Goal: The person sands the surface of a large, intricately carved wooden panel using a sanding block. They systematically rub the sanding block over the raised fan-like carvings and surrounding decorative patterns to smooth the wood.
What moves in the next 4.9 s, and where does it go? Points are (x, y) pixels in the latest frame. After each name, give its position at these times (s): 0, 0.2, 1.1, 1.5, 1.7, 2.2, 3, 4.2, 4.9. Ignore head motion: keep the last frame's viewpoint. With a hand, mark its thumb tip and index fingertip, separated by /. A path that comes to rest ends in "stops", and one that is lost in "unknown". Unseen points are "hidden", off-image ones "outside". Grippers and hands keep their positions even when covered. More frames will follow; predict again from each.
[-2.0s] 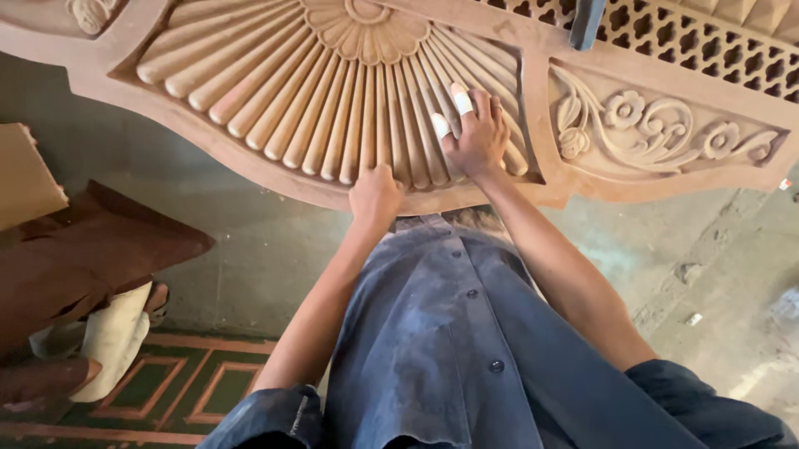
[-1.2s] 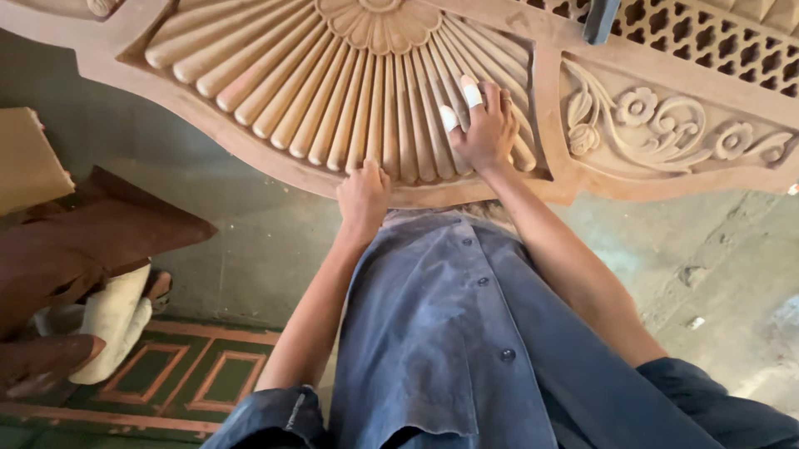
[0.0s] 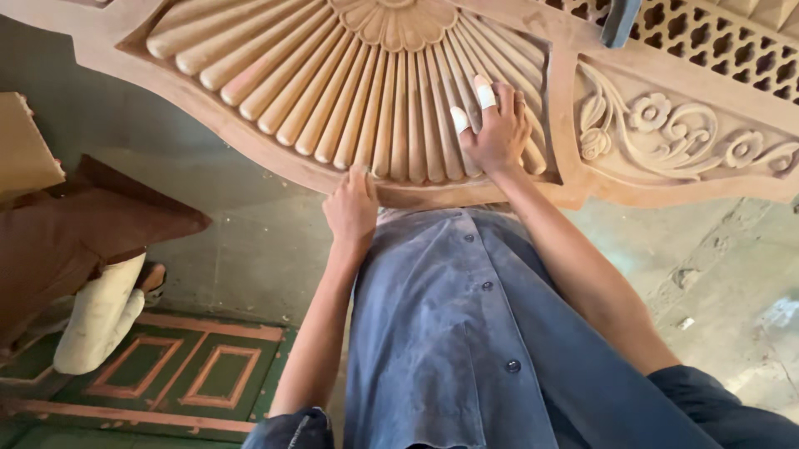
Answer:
left hand: (372, 175)/(366, 177) (380, 130)/(371, 121) (381, 110)/(368, 106) (374, 81)/(370, 73) (366, 168)/(360, 162) (356, 142)/(351, 135) (361, 115)/(350, 113) (339, 163)/(332, 167) (343, 131)/(333, 132)

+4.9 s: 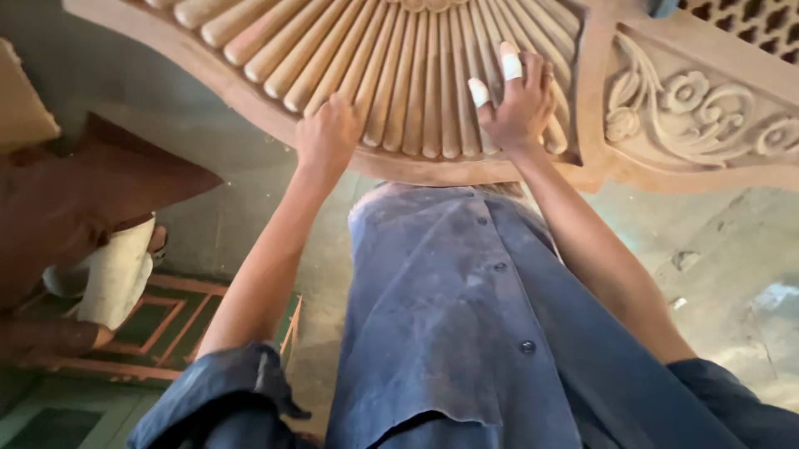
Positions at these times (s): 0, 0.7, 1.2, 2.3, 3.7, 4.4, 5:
left hand: (360, 100)/(348, 102) (324, 132)/(320, 134) (349, 61)/(341, 36) (360, 92)/(357, 86) (368, 41)/(368, 34) (358, 67)/(357, 65) (283, 116)/(304, 137)
right hand: (478, 83)/(507, 47) (479, 88)/(502, 50) (479, 87)/(504, 53) (495, 82)/(534, 57) (496, 82)/(535, 56) (498, 85)/(538, 59) (487, 71)/(512, 55)

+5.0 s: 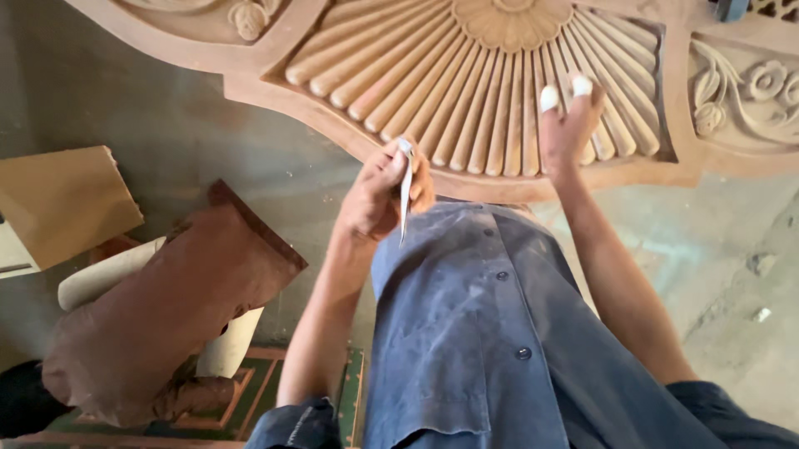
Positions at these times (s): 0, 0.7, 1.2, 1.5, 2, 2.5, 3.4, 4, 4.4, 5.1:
small folded piece of sandpaper: (406, 187) (456, 187) (487, 179) (480, 200) (409, 137) hidden hidden hidden hidden hidden
left hand: (399, 153)/(411, 168) (456, 139)/(460, 159) (484, 147)/(483, 167) (481, 162)/(492, 160) (406, 144)/(401, 134) (419, 132)/(416, 123) (448, 77)/(443, 66) (467, 54)/(462, 44) (466, 53)/(455, 59) (476, 57)/(461, 71)
right hand: (548, 95)/(571, 78) (530, 104)/(546, 84) (511, 143)/(505, 120) (507, 154)/(502, 133) (513, 115)/(525, 93) (512, 118)/(523, 94) (512, 122)/(526, 94) (512, 130)/(526, 98) (510, 129)/(523, 97) (515, 141)/(531, 107)

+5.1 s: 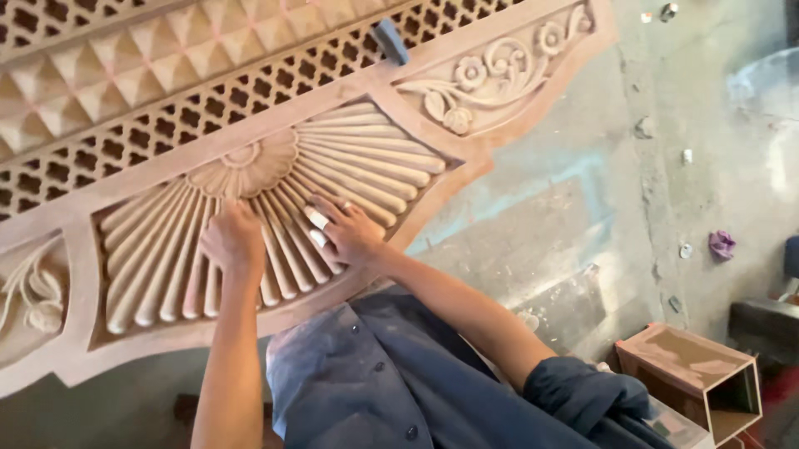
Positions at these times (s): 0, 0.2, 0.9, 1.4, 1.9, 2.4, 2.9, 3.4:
left hand: (241, 206)/(240, 220) (249, 251)/(245, 260) (256, 292)/(253, 301) (262, 297)/(255, 308) (267, 296)/(261, 306) (263, 295)/(260, 303) (274, 246)/(268, 248) (264, 225)/(261, 231)
right hand: (320, 239)/(309, 210) (317, 238)/(306, 208) (320, 239)/(308, 211) (325, 238)/(311, 208) (327, 236)/(316, 207) (319, 225)/(308, 199) stops

